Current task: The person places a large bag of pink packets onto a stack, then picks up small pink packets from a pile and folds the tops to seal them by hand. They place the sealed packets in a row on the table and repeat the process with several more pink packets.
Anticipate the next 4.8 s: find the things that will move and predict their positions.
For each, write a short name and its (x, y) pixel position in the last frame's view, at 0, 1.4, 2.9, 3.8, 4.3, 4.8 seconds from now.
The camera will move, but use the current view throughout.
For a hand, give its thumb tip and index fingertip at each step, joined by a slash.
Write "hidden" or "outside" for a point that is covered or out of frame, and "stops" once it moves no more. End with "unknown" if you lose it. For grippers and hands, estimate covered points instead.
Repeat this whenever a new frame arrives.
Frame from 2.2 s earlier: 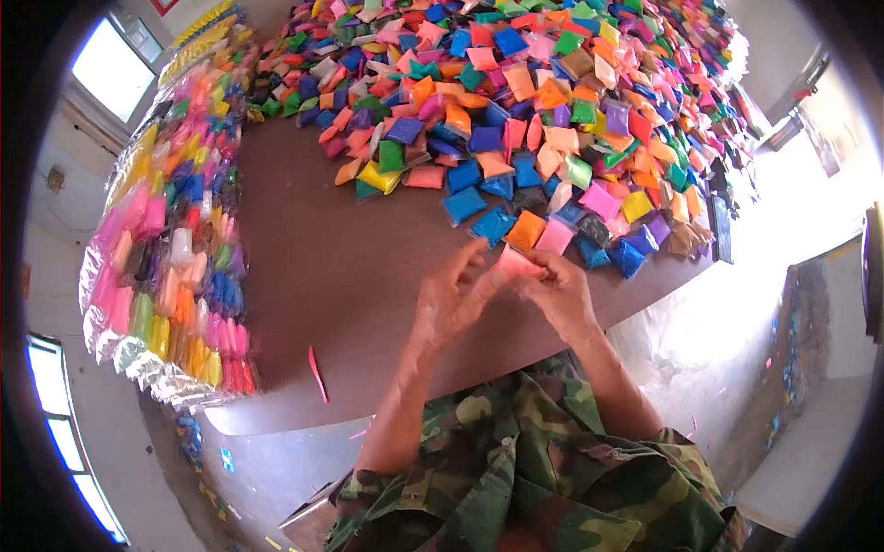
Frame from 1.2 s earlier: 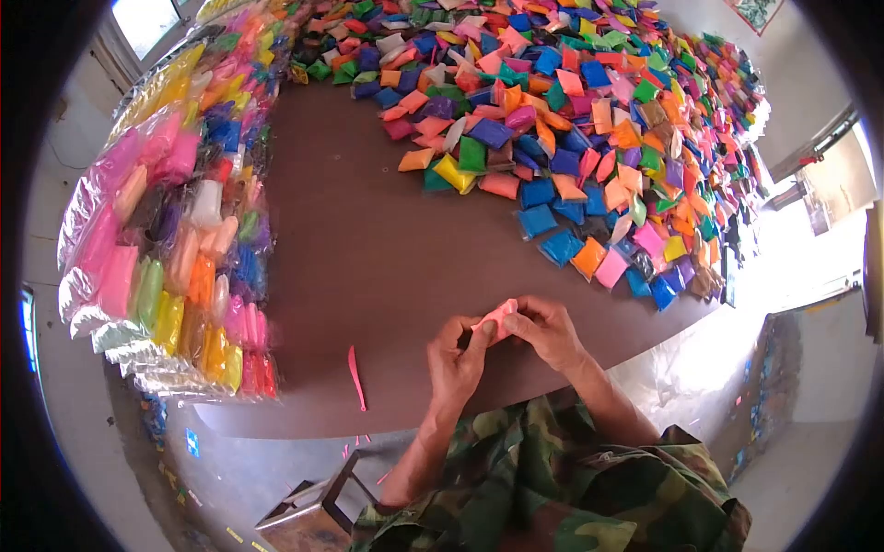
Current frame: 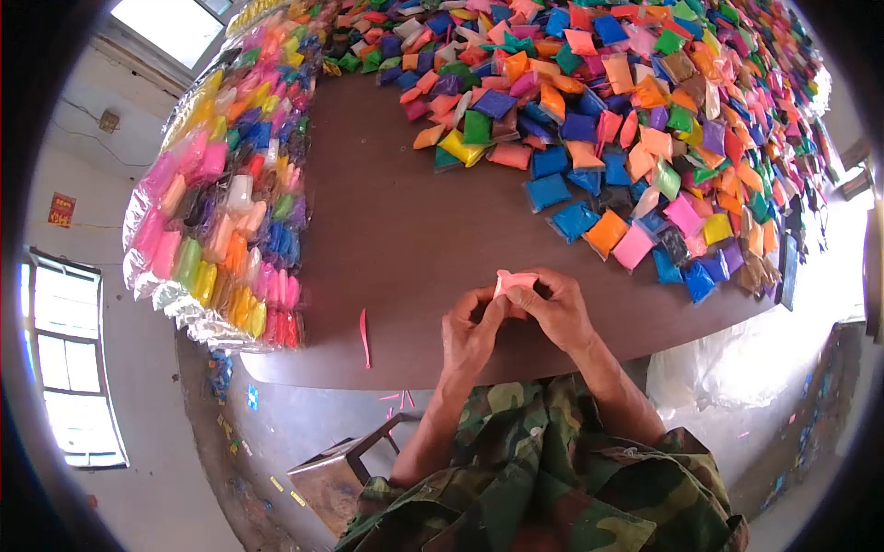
small pink clay packet: (514, 286) (503, 304) (499, 299) (507, 303) (505, 293) (495, 296)
right hand: (511, 291)/(505, 281) (496, 312)/(501, 303) (497, 312)/(500, 301) (498, 319)/(500, 303) (502, 311)/(511, 283) (509, 306)/(505, 284)

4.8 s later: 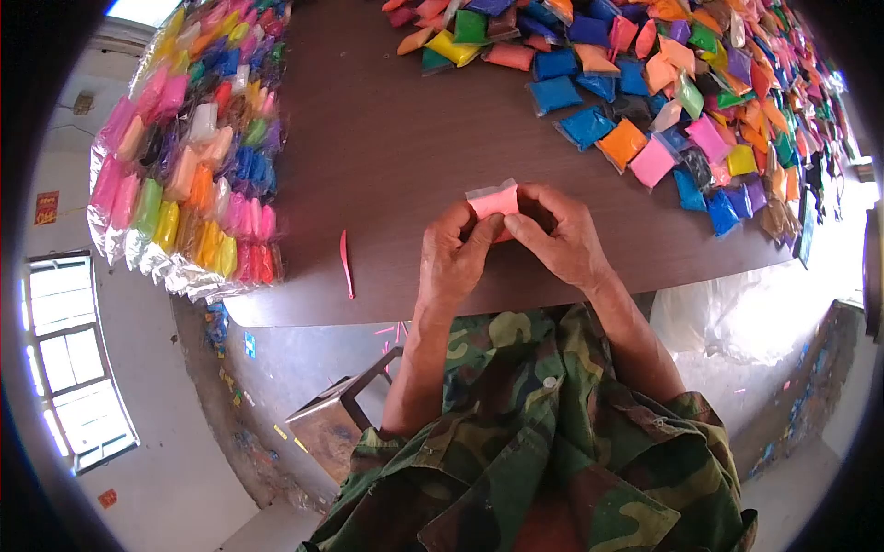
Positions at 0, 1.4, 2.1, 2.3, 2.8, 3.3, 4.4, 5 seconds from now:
small pink clay packet: (495, 207) (499, 202) (510, 195) (511, 197) (508, 211) (512, 219) hidden hidden
left hand: (496, 216)/(494, 208) (496, 213)/(494, 210) (503, 218)/(498, 217) (502, 217)/(499, 210) (497, 211)/(495, 211) (497, 206)/(494, 209) (370, 243)/(369, 238) (301, 253)/(315, 252)
right hand: (511, 218)/(506, 194) (512, 216)/(510, 188) (516, 210)/(518, 181) (514, 211)/(518, 182) (515, 209)/(516, 195) (518, 205)/(517, 196) (452, 200)/(438, 170) (442, 197)/(441, 164)

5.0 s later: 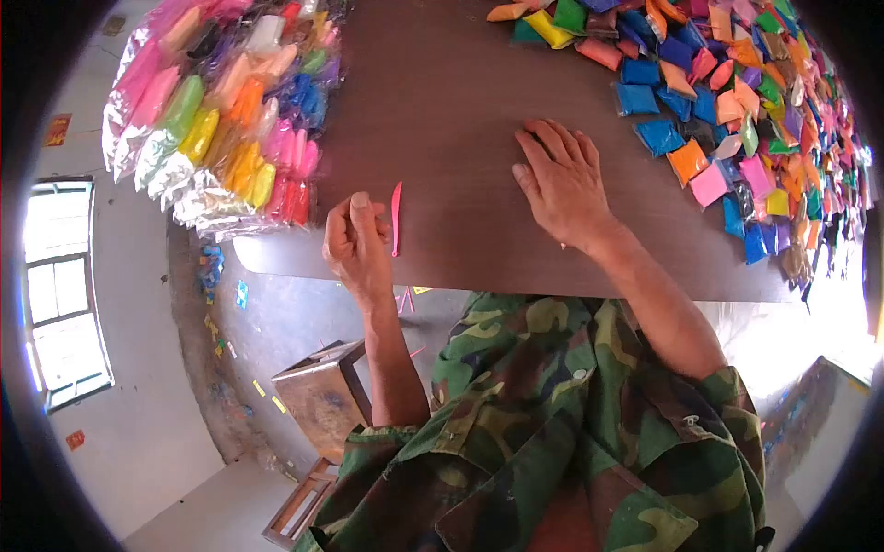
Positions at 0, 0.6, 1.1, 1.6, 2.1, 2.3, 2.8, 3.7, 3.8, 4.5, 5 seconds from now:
small pink clay packet: hidden (551, 218) (551, 218) (577, 222) (574, 206) (574, 204) (578, 203) (582, 202) (585, 202) (579, 220) (577, 220)
pink plastic knife: (396, 218) (396, 218) (399, 203) (460, 201) (554, 206) (547, 202) (560, 190) (581, 168) (590, 183) (557, 199) (544, 215)
left hand: (357, 195)/(370, 198) (385, 211)/(376, 212) (404, 215)/(393, 213) (450, 215)/(450, 207) (544, 211)/(542, 205) (536, 205)/(532, 201) (556, 193)/(552, 192) (573, 175)/(563, 176) (578, 182)/(569, 183) (543, 202)/(542, 201) (532, 224)/(529, 224)
right hand: (522, 168)/(525, 136) (539, 173)/(541, 139) (537, 172)/(541, 131) (578, 203)/(584, 182) (569, 251)/(574, 213) (571, 248)/(574, 213) (571, 248)/(577, 211) (572, 251)/(577, 215) (571, 252)/(578, 216) (580, 251)/(591, 221) (587, 245)/(588, 222)

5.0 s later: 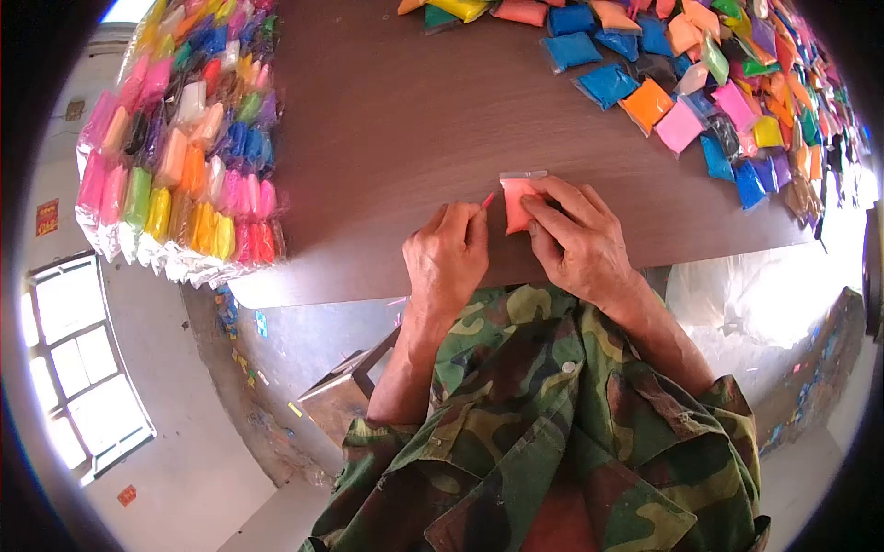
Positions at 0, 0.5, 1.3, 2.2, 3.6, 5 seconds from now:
small pink clay packet: (522, 201) (508, 201) (506, 198) (502, 196) (506, 203) (526, 205)
pink plastic knife: (486, 203) (456, 204) (457, 190) (463, 213) hidden (529, 177)
left hand: (478, 215)/(474, 216) (451, 214)/(447, 215) (450, 200)/(444, 199) (459, 224)/(456, 226) (472, 203)/(465, 208) (514, 180)/(511, 183)
right hand: (539, 226)/(532, 201) (528, 227)/(520, 200) (523, 219)/(518, 200) (516, 215)/(520, 202) (536, 210)/(520, 195) (541, 233)/(528, 208)

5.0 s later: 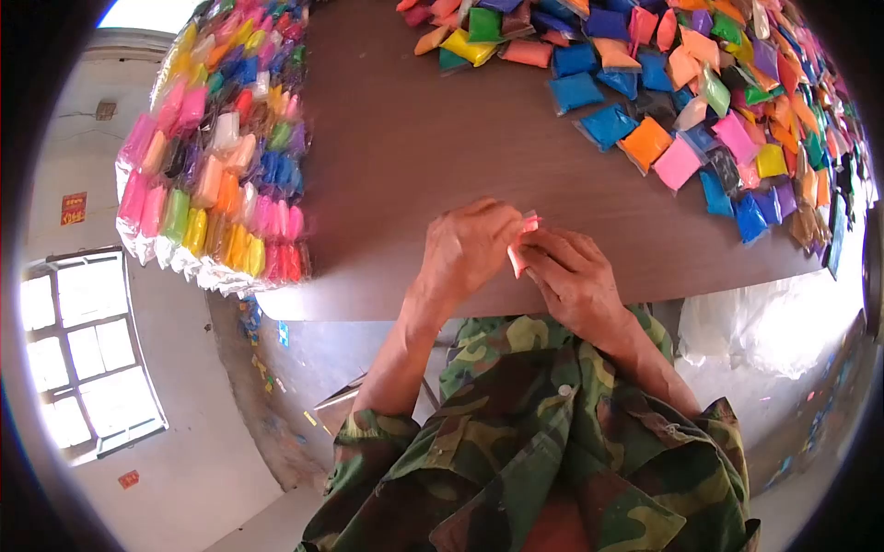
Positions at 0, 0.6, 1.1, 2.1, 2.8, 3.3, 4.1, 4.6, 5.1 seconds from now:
small pink clay packet: (524, 244) (523, 244) (521, 243) (522, 244) (521, 244) (523, 241) (527, 236) (509, 227) (434, 163)
pink plastic knife: (528, 218) (529, 218) (513, 220) hidden (437, 201) (428, 210) (427, 208) (425, 208) (400, 208)
left hand: (514, 221)/(511, 223) (514, 217)/(509, 217) (499, 229)/(498, 225) (514, 221)/(509, 223) (431, 207)/(429, 207) (424, 217)/(419, 219) (423, 217)/(418, 221) (420, 215)/(417, 221) (395, 217)/(398, 220)
right hand: (537, 269)/(523, 248) (535, 269)/(526, 250) (529, 272)/(521, 254) (532, 272)/(521, 253) (512, 303)/(520, 236) (508, 303)/(517, 234) (520, 298)/(520, 244) (521, 253)/(506, 234) (448, 186)/(426, 171)

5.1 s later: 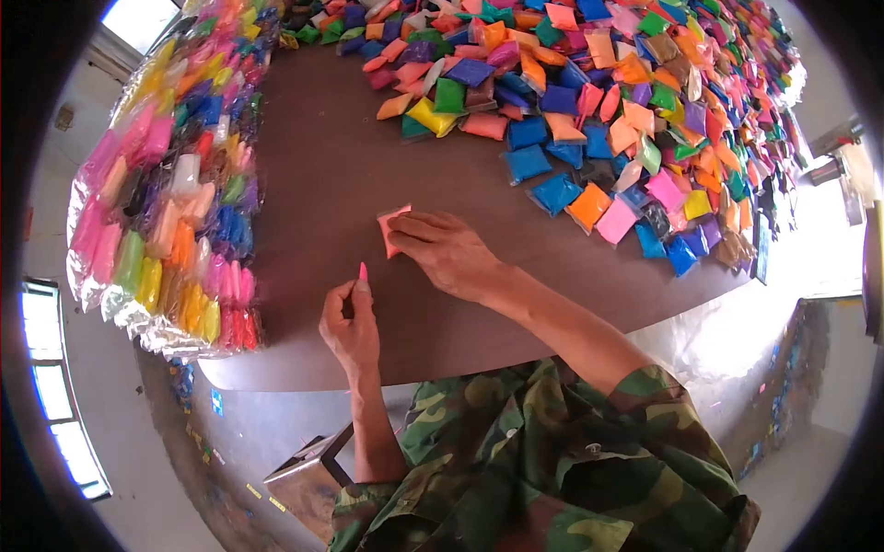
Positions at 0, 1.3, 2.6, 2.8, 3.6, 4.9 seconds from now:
pink plastic knife: (363, 275) (366, 273) (367, 272) (368, 272) (366, 272) (471, 290)
small pink clay packet: (483, 126) (483, 126) (443, 225) (443, 227) (473, 265) (491, 285)
left hand: (358, 283)/(361, 287) (361, 282)/(361, 284) (362, 280)/(363, 283) (361, 281)/(362, 284) (361, 279)/(362, 283) (465, 296)/(462, 292)
right hand: (413, 254)/(394, 239) (484, 185)/(478, 164) (462, 222)/(473, 229) (462, 224)/(467, 220) (476, 295)/(466, 258) (497, 326)/(490, 293)

